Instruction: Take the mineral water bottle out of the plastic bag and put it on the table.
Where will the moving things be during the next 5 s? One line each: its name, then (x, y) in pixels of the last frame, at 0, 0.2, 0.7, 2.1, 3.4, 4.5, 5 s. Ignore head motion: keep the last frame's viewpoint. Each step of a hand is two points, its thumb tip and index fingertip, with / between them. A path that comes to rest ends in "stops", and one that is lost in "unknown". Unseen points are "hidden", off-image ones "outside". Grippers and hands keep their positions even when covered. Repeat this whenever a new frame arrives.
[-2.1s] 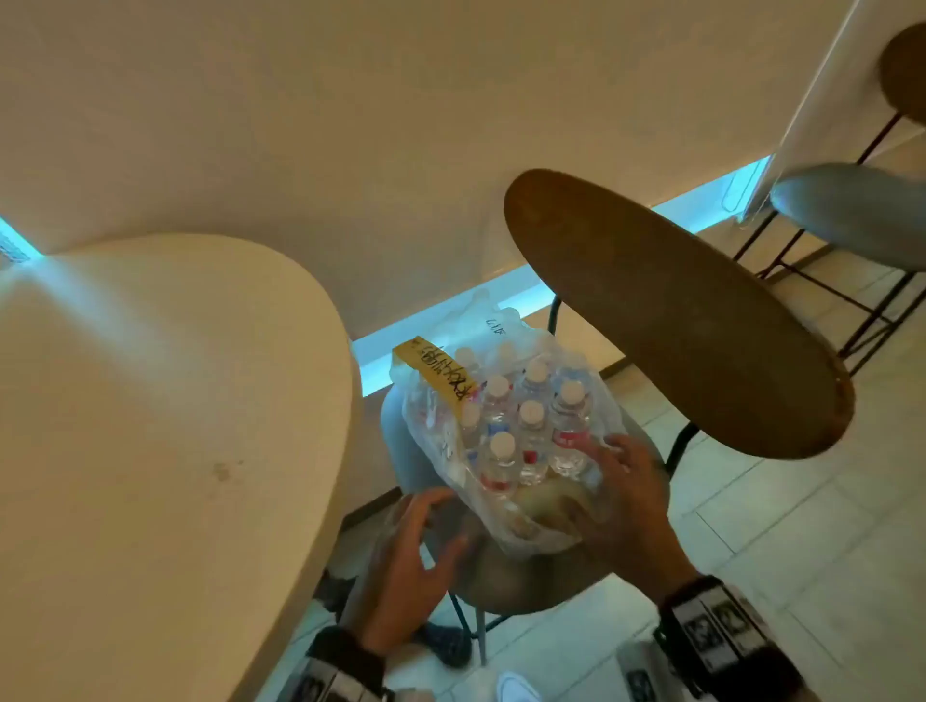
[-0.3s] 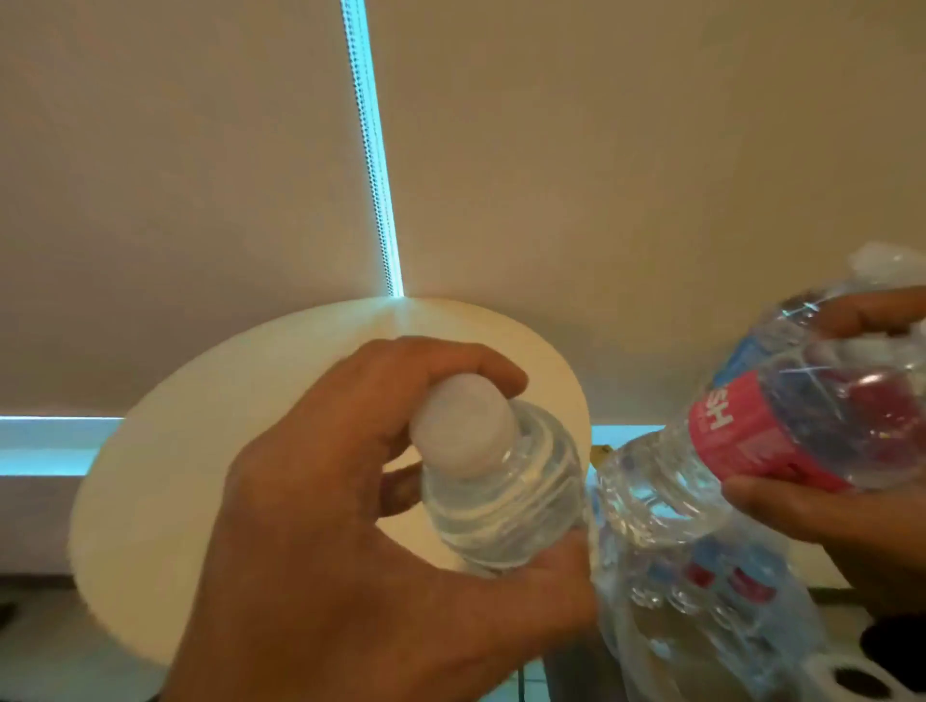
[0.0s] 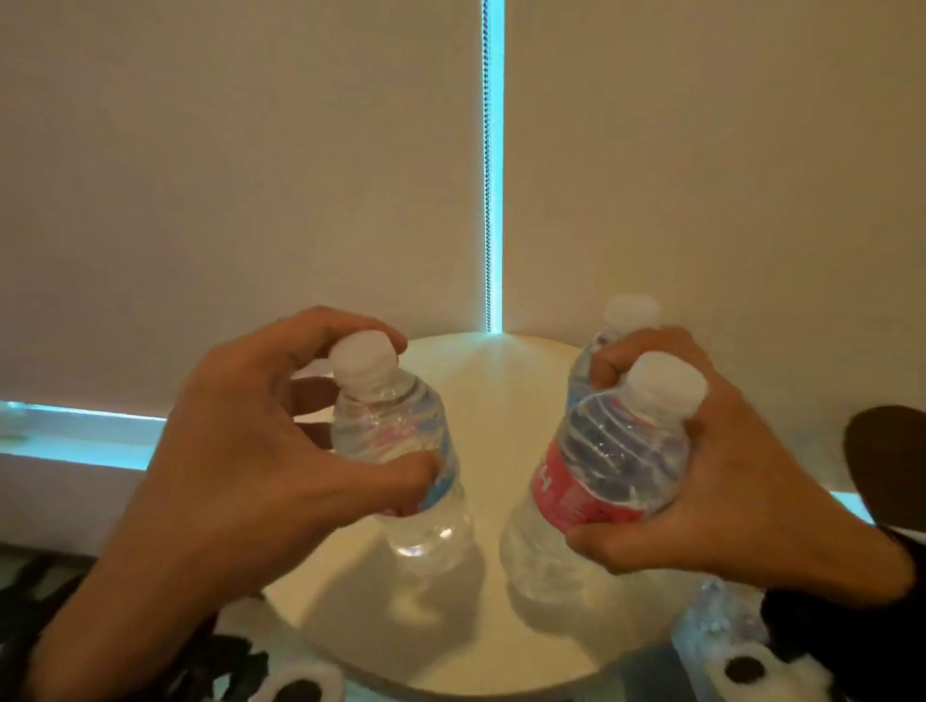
mineral water bottle: (402, 456) (311, 444) (289, 422) hidden hidden (313, 382) (313, 382)
mineral water bottle: (600, 478) (427, 482) (332, 459) hidden hidden hidden (350, 453)
mineral water bottle: (605, 362) (437, 366) (356, 355) hidden hidden (393, 362) (393, 362)
mineral water bottle: hidden hidden hidden hidden (886, 675) (530, 481) (471, 462)
mineral water bottle: hidden hidden hidden hidden outside (633, 424) (531, 416)
left hand: (435, 510)/(407, 365) (361, 466)/(341, 362) (324, 413)/(312, 350) (908, 672)/(891, 644) outside (564, 432)/(500, 325) (513, 401)/(441, 331)
right hand: (591, 571)/(581, 396) (418, 546)/(415, 415) (327, 501)/(311, 385) (878, 546)/(888, 515) outside (531, 392)/(534, 305) (464, 399)/(464, 314)

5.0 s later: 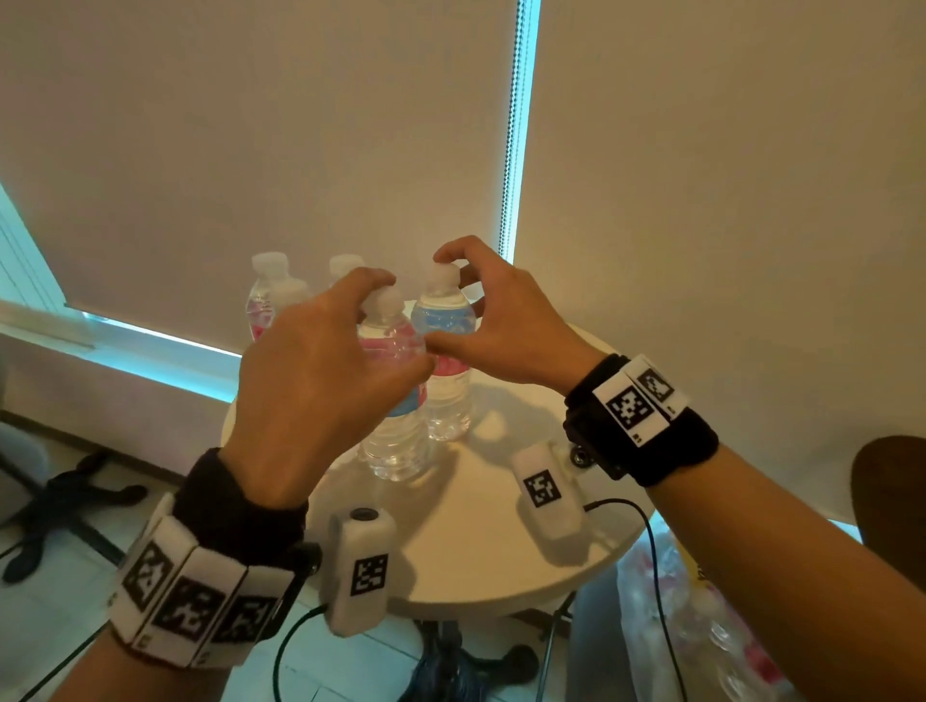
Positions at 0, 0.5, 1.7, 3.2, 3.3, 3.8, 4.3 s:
mineral water bottle: (392, 388) (411, 375) stops
mineral water bottle: (444, 352) (482, 325) stops
mineral water bottle: hidden hidden hidden (579, 393) (536, 382) (478, 397) (466, 377)
mineral water bottle: hidden hidden hidden (671, 326) (610, 331) (513, 350) (516, 336)
left hand: (448, 344)/(397, 272) (503, 353)/(409, 265) (698, 645)/(740, 587) (654, 424)/(634, 302) (604, 409)/(580, 294) (541, 395)/(487, 305) (572, 408)/(488, 282)
right hand: (420, 343)/(436, 265) (477, 324)/(498, 246) (762, 659)/(801, 625) (648, 341)/(685, 265) (587, 344)/(616, 267) (491, 349)/(504, 284) (595, 362)/(619, 305)

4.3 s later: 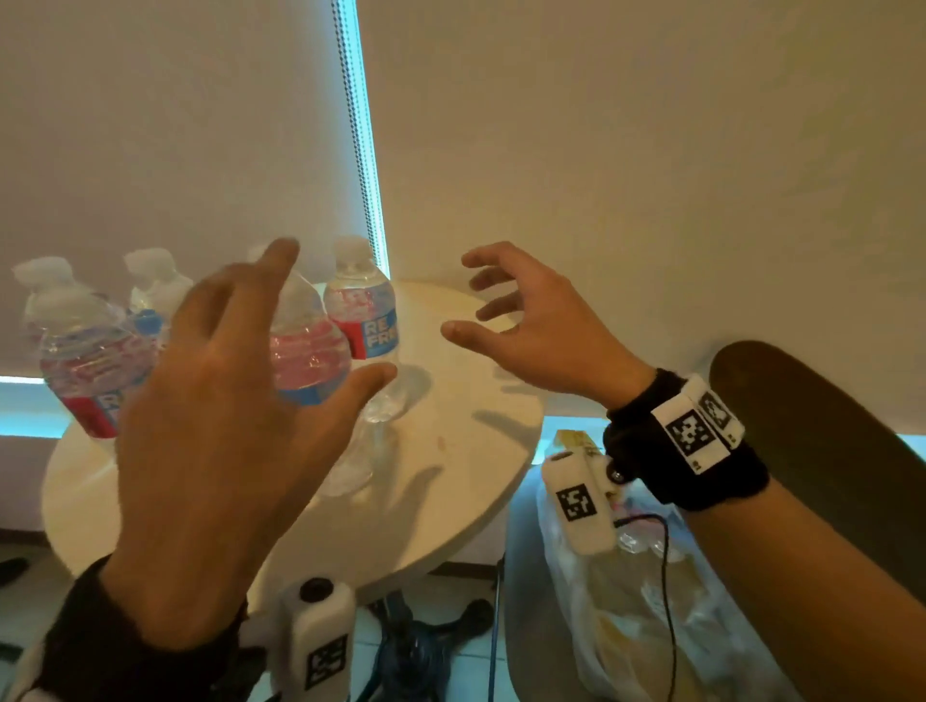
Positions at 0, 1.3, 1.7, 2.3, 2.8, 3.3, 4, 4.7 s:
mineral water bottle: hidden (650, 519) (646, 537) (658, 563) (632, 471) (443, 366) (414, 363) (407, 364)
mineral water bottle: hidden (688, 524) (696, 541) (730, 576) (757, 389) (502, 333) (446, 330) (446, 313)
left hand: (400, 376)/(294, 257) (686, 522)/(661, 513) (678, 544)/(645, 511) (705, 579)/(694, 541) (737, 515)/(707, 447) (525, 359)/(459, 316) (486, 300)/(386, 248) (689, 571)/(701, 548)
right hand: (443, 324)/(462, 263) (679, 519)/(706, 507) (675, 529)/(701, 536) (715, 565)/(740, 545) (828, 358)/(812, 348) (486, 268)/(506, 289) (403, 263)/(416, 282) (647, 544)/(654, 546)

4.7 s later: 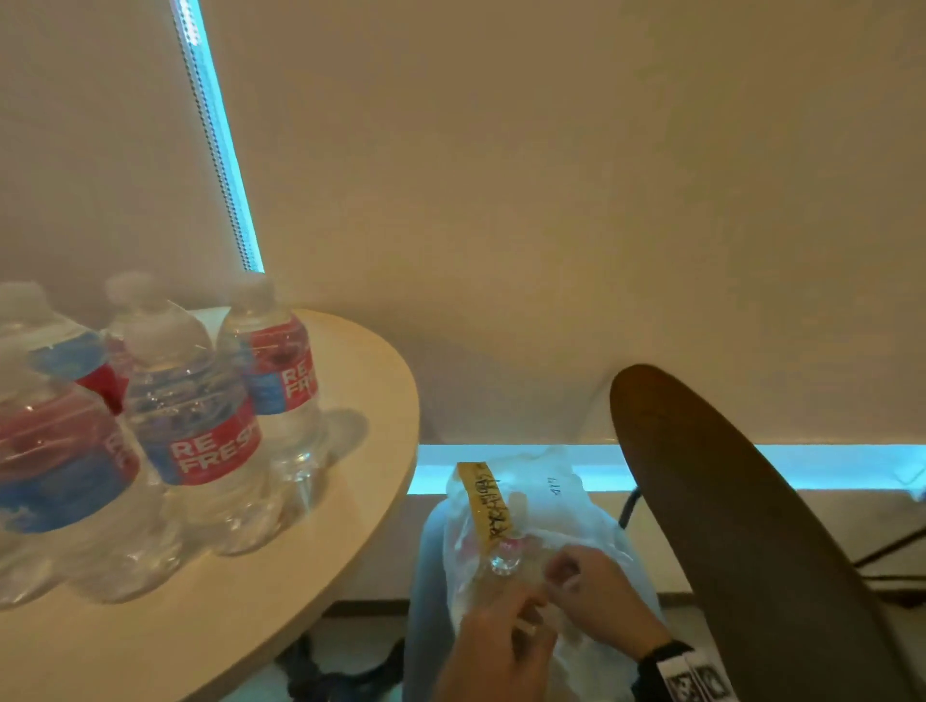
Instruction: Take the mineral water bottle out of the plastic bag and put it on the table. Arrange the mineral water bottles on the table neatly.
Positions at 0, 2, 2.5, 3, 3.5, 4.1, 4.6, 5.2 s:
mineral water bottle: hidden hidden hidden hidden outside (90, 251) (114, 254) (23, 244)
mineral water bottle: hidden hidden hidden hidden (89, 209) (182, 265) stops

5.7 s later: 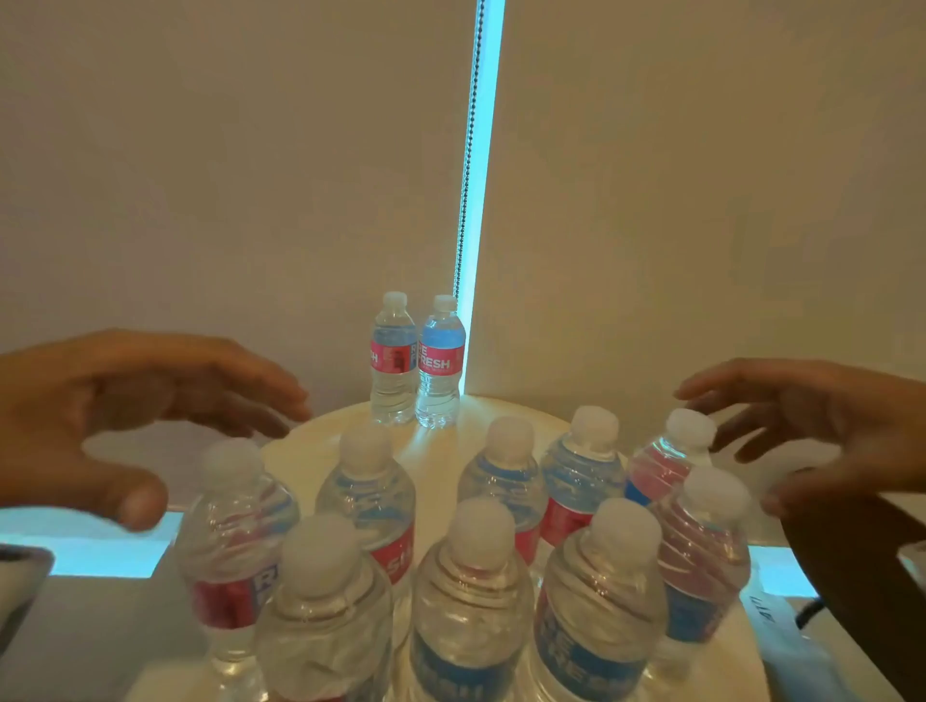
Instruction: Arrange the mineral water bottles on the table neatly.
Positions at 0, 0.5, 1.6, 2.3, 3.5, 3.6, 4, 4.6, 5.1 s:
mineral water bottle: (236, 572) (261, 536) (487, 366) (484, 376) (500, 372) stops
mineral water bottle: (368, 528) (368, 528) (368, 528) (368, 528) (368, 528) (368, 528) (373, 510) (383, 401) (391, 392)
mineral water bottle: (579, 485) (579, 485) (579, 485) (579, 485) (579, 485) (579, 485) (581, 470) (482, 371) (444, 389)
mineral water bottle: (664, 470) (665, 468) (534, 367) (532, 366) (544, 367) stops
left hand: (198, 448)/(290, 397) (224, 595)/(288, 481) (520, 344)/(507, 308) (522, 344)/(508, 309) (351, 507)/(417, 414) (366, 512)/(431, 441) (388, 492)/(415, 453) (405, 337)/(404, 319) (415, 340)/(408, 318)
right hand: (778, 521)/(682, 396) (703, 524)/(658, 419) (532, 359)/(531, 310) (531, 361)/(526, 306) (627, 492)/(548, 414) (617, 489)/(546, 418) (597, 474)/(559, 428) (482, 338)/(478, 307) (435, 355)/(438, 328)

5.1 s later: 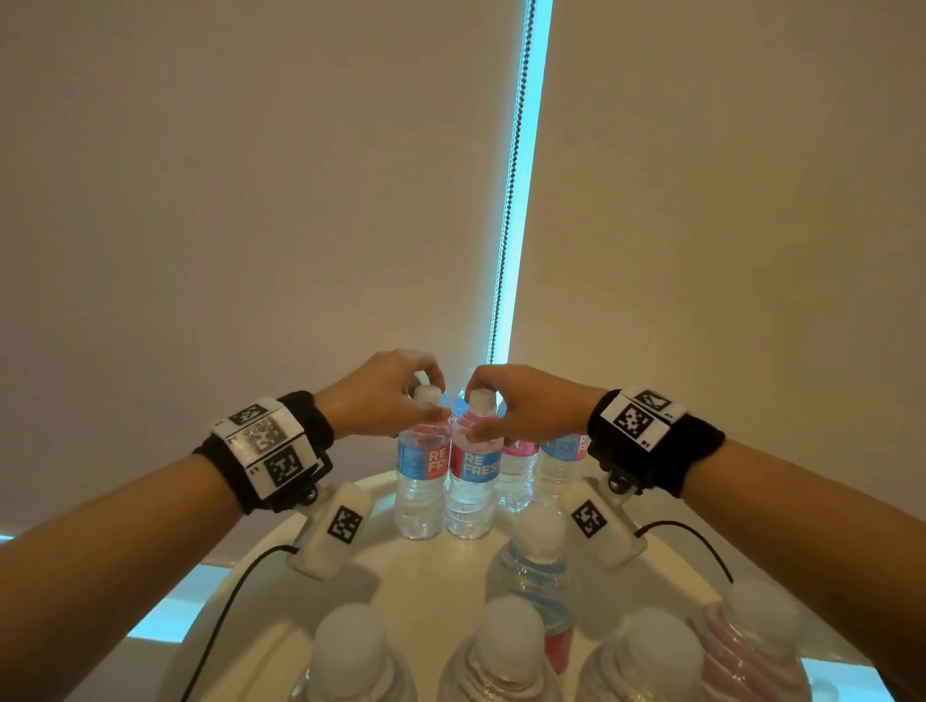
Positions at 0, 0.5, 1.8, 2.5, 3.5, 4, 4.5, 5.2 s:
mineral water bottle: (352, 666) (352, 666) outside (488, 477) (533, 471) (551, 479) stops
mineral water bottle: (502, 663) (502, 663) (502, 663) (502, 663) (502, 663) (502, 663) (502, 663) outside
mineral water bottle: (532, 586) (532, 586) (545, 609) (606, 489) (589, 475) (606, 485) stops
mineral water bottle: (748, 648) (748, 648) (748, 648) (748, 648) (748, 648) (748, 648) (748, 648) outside
left hand: (448, 413)/(442, 391) (445, 407)/(444, 383) outside/(420, 634) (527, 413)/(497, 396) (571, 418)/(538, 401) (546, 405)/(523, 376) (522, 463)/(533, 463) outside/(586, 628)
right hand: (467, 429)/(470, 401) (468, 426)/(466, 389) (555, 561)/(503, 541) (601, 418)/(589, 414) (579, 419)/(589, 418) (605, 416)/(601, 388) (788, 512)/(758, 460) outside/(738, 597)

